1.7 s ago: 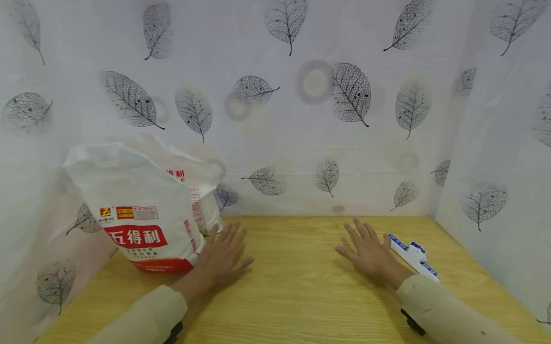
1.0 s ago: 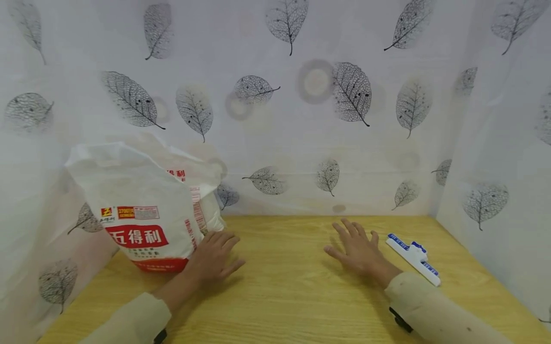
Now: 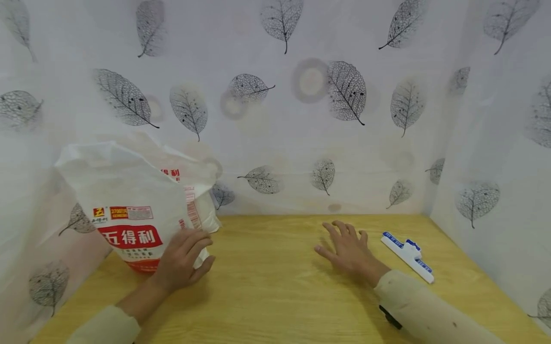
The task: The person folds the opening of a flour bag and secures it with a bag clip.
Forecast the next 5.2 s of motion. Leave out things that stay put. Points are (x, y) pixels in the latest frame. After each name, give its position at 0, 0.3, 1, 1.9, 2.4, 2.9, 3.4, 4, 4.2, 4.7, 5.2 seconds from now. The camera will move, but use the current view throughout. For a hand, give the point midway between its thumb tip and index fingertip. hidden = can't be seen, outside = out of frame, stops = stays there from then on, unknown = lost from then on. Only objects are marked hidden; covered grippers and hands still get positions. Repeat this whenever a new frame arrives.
left hand: (211, 250) (200, 246) (177, 240) (167, 239) (161, 241) (153, 242) (143, 244) (129, 255) (125, 261) (116, 243) (123, 243)
right hand: (319, 236) (318, 235) (311, 235) (295, 237) (284, 241) (272, 244) (263, 247) (253, 248) (251, 249) (241, 256) (232, 254)

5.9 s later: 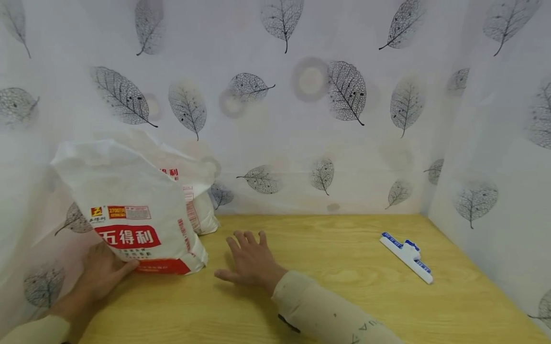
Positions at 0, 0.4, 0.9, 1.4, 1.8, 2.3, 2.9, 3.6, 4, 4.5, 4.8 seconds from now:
white flour bag with red label: (130, 207) (134, 207) (149, 206) (156, 205) (158, 205) (160, 205) (164, 204) (173, 204) stops
left hand: (131, 246) (134, 246) (151, 247) (160, 251) (161, 252) (163, 251) (166, 251) (175, 249) stops

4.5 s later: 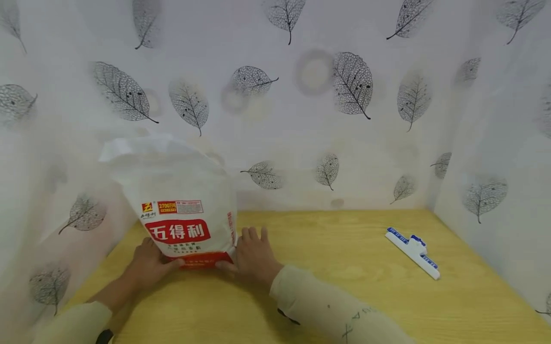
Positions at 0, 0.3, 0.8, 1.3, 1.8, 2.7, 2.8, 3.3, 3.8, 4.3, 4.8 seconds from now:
white flour bag with red label: (178, 201) (178, 200) (179, 200) (182, 199) (192, 198) (204, 198) (205, 198) (212, 196) (220, 196) (230, 195) (236, 195)
left hand: (181, 247) (180, 248) (180, 246) (182, 246) (192, 244) (204, 242) (205, 242) (211, 242) (218, 241) (226, 240) (231, 239)
right hand: (228, 255) (230, 257) (229, 253) (229, 252) (240, 253) (249, 252) (250, 252) (256, 251) (260, 247) (268, 247) (274, 247)

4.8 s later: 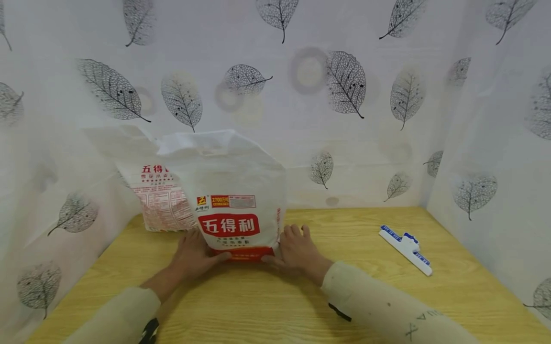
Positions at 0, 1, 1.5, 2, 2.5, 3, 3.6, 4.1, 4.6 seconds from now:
white flour bag with red label: (230, 195) (241, 194) (249, 195) (254, 194) (263, 194) (270, 194) (278, 195) (285, 195) (285, 195)
left hand: (225, 239) (236, 240) (242, 239) (246, 240) (252, 240) (257, 241) (263, 240) (269, 241) (263, 243)
right hand: (269, 246) (281, 251) (286, 250) (290, 248) (297, 248) (303, 248) (310, 248) (316, 247) (316, 245)

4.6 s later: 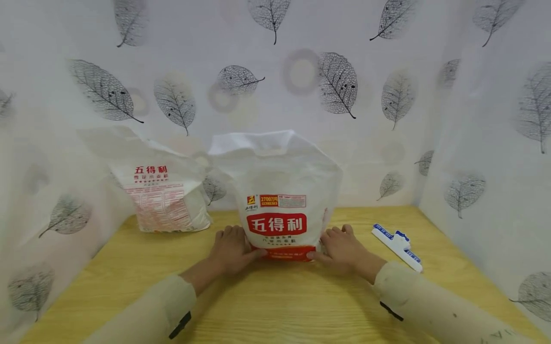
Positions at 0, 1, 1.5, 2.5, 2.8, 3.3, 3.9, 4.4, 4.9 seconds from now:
left hand: (256, 243) (229, 205) (210, 162) (265, 146) (264, 145) (262, 151) (292, 158) (273, 163) (261, 153)
right hand: (309, 244) (319, 211) (324, 188) (326, 174) (328, 179) (323, 170) (314, 171) (323, 178) (326, 181)

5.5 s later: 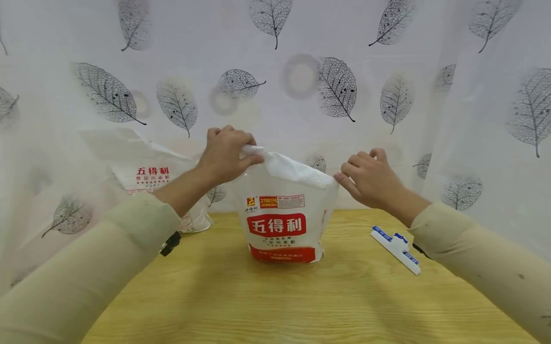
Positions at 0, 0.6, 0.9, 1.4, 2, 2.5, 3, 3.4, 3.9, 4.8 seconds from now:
white bag clip: (396, 249) (396, 249) (396, 249) (396, 249) (396, 249) (393, 252) (394, 252) (392, 247) (382, 221) (371, 180)
right hand: (340, 177) (372, 187) (381, 198) (395, 219) (396, 237) (400, 247) (397, 247) (389, 239) (382, 217) (378, 175)

